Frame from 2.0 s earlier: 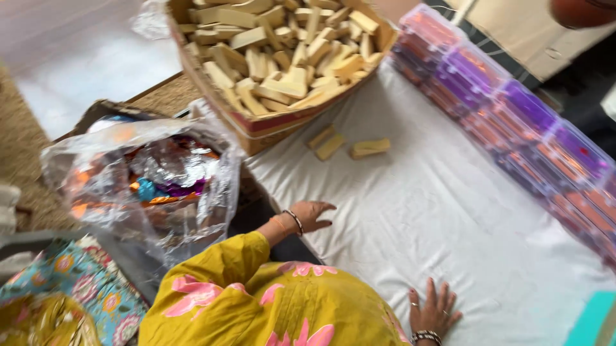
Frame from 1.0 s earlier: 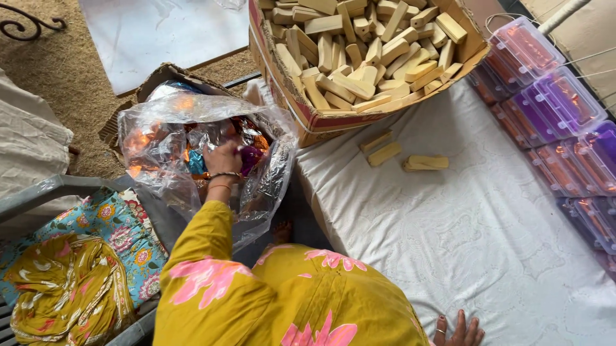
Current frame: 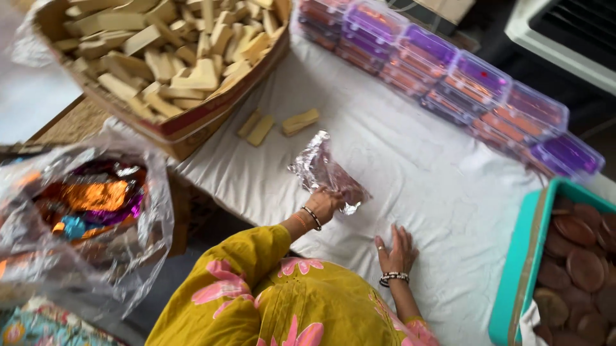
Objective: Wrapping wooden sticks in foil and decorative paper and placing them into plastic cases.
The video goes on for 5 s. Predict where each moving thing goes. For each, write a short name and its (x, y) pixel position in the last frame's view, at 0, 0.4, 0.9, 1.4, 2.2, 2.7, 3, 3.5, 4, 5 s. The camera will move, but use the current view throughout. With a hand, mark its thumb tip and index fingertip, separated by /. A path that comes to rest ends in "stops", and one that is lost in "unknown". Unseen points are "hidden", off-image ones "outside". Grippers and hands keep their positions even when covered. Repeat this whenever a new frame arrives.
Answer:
purple and silver foil sheet: (325, 173) (367, 177) (357, 181) (360, 182) (364, 179) (366, 178) (362, 180) (361, 182) (364, 179) (369, 176)
stack of pale wooden sticks: (300, 121) (300, 121) (300, 121) (300, 121) (300, 121) (300, 121) (300, 121) (307, 119) (360, 190) (356, 190)
left hand: (333, 203)/(345, 202) (341, 218)/(350, 215) (339, 183)/(341, 166) (348, 157)/(345, 127) (371, 184)/(379, 165) (353, 219)/(361, 199) (333, 168)/(342, 153) (307, 134)/(301, 119) (351, 199)/(357, 186) (350, 207)/(357, 179)
right hand: (377, 238)/(394, 225) (354, 219)/(357, 201) (351, 229)/(358, 211) (352, 227)/(359, 216) (355, 224)/(366, 212) (355, 216)/(363, 198) (352, 218)/(361, 202) (352, 218)/(362, 200) (357, 221)/(365, 205) (358, 208)/(363, 190)

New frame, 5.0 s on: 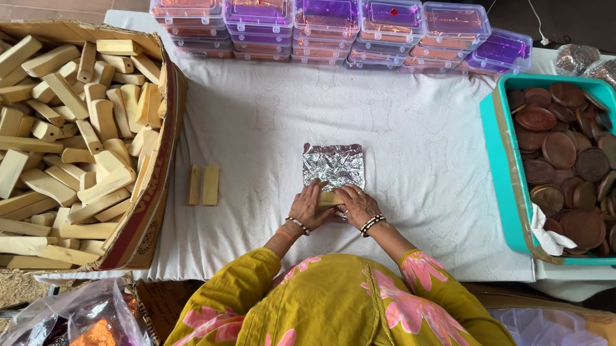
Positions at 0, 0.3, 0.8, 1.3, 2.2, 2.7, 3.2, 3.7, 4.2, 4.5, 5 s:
left hand: (333, 213)/(324, 183) (327, 224)/(319, 190) (320, 208)/(320, 202) (320, 190)/(320, 186) (338, 199)/(337, 182) (335, 197)/(333, 178) (326, 202)/(325, 181) (323, 193)/(323, 182) stops
right hand: (341, 208)/(335, 189) (340, 208)/(333, 190) (345, 209)/(336, 190) (338, 207)/(340, 181) (345, 189)/(345, 184) (340, 200)/(339, 184) (343, 201)/(339, 182) (343, 191)/(337, 185) (340, 187)/(339, 183) (359, 181)/(356, 179) (537, 134)/(491, 110)

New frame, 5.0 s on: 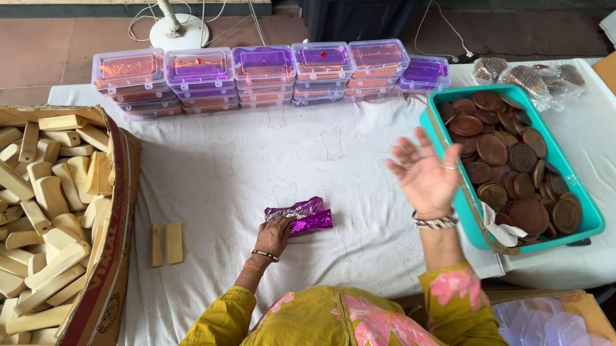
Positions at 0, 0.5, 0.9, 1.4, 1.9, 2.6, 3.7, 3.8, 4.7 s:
left hand: (289, 228)/(294, 219) (290, 228)/(293, 218) (294, 238)/(290, 220) (291, 230)/(287, 216) (289, 221)/(284, 206) (289, 232)/(290, 213) (289, 213)/(292, 204) (289, 213)/(291, 206) (290, 227)/(287, 219)
right hand: (458, 147)/(417, 132) (310, 234)/(306, 216) (311, 232)/(306, 215) (311, 227)/(310, 216) (309, 219)/(311, 206) (312, 230)/(307, 214) (310, 211)/(306, 203) (311, 212)/(306, 205) (314, 220)/(311, 216)

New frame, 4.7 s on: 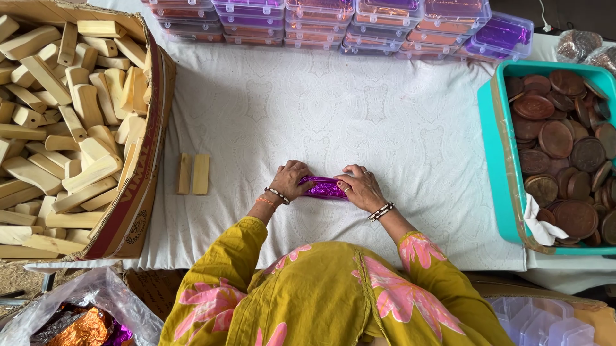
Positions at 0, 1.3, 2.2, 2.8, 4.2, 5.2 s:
purple and silver foil sheet: (323, 187) (326, 179) (326, 172) (328, 175) (476, 177) (486, 185)
left hand: (313, 186)/(311, 177) (315, 189)/(320, 164) (315, 176)/(318, 166) (316, 171)/(317, 165) (303, 193)/(300, 170) (266, 176)/(257, 158)
right hand: (339, 185)/(336, 179) (339, 192)/(338, 172) (338, 183)/(338, 168) (343, 177)/(340, 166) (470, 196)/(494, 195) (421, 208)/(433, 198)

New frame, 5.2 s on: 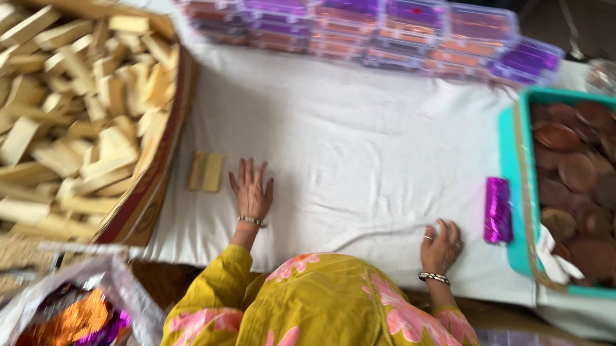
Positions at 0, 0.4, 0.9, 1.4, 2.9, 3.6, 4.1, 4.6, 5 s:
pair of pale wooden sticks: (206, 172) (207, 168) (219, 170) (273, 180) (317, 201) (316, 201) (318, 202) (318, 204) (317, 208)
orange and silver foil sheet: (75, 319) (75, 319) (75, 319) (75, 319) (55, 338) (68, 333) (117, 261) (197, 219) (246, 189)
left hand: (272, 181)/(265, 162) (226, 173)/(188, 157) (227, 176)/(204, 160) (279, 188)/(269, 173) (74, 313)/(74, 315) (115, 302)/(81, 315) (165, 242)/(166, 229) (182, 210)/(175, 195) (230, 200)/(210, 180)
right hand: (427, 227)/(440, 219) (429, 227)/(438, 221) (430, 225)/(438, 221) (397, 214)/(406, 201) (328, 206)/(326, 188) (328, 206)/(325, 187) (330, 208)/(327, 189) (330, 210)/(327, 191) (329, 213)/(326, 195)

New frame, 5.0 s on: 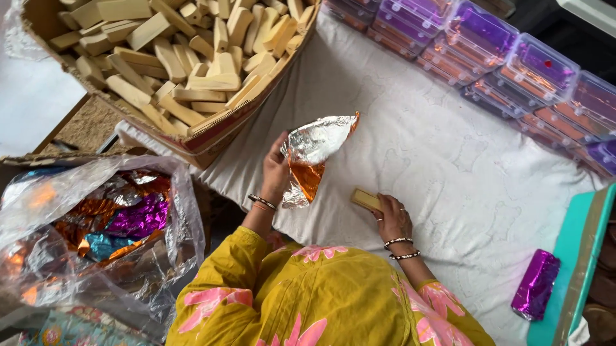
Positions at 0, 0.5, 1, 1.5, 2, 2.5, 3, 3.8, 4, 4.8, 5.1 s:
pair of pale wooden sticks: (368, 201) (383, 204) (401, 207) (408, 191) (404, 200) (399, 196) (385, 196) stops
orange and silver foil sheet: (314, 154) (330, 169) (352, 172) (376, 187) (380, 190) (385, 189) (403, 177) stops
left hand: (296, 157)/(285, 132) (323, 193)/(329, 167) (367, 211)/(372, 180) (377, 221)/(396, 202) (361, 203)/(367, 172) (362, 225)/(380, 213) (364, 191)/(370, 184) (373, 208)/(381, 188) (375, 211)/(376, 189) (372, 205)/(380, 188) (373, 209)/(374, 203)
right hand: (374, 211)/(379, 193) (383, 215)/(394, 199) (398, 219)/(413, 205) (410, 202)/(412, 193) (404, 207)/(407, 200) (399, 205)/(407, 197) (388, 209)/(395, 193) (388, 212)/(392, 193) (386, 213)/(392, 194) (394, 211)/(398, 196) (393, 210)/(398, 194)

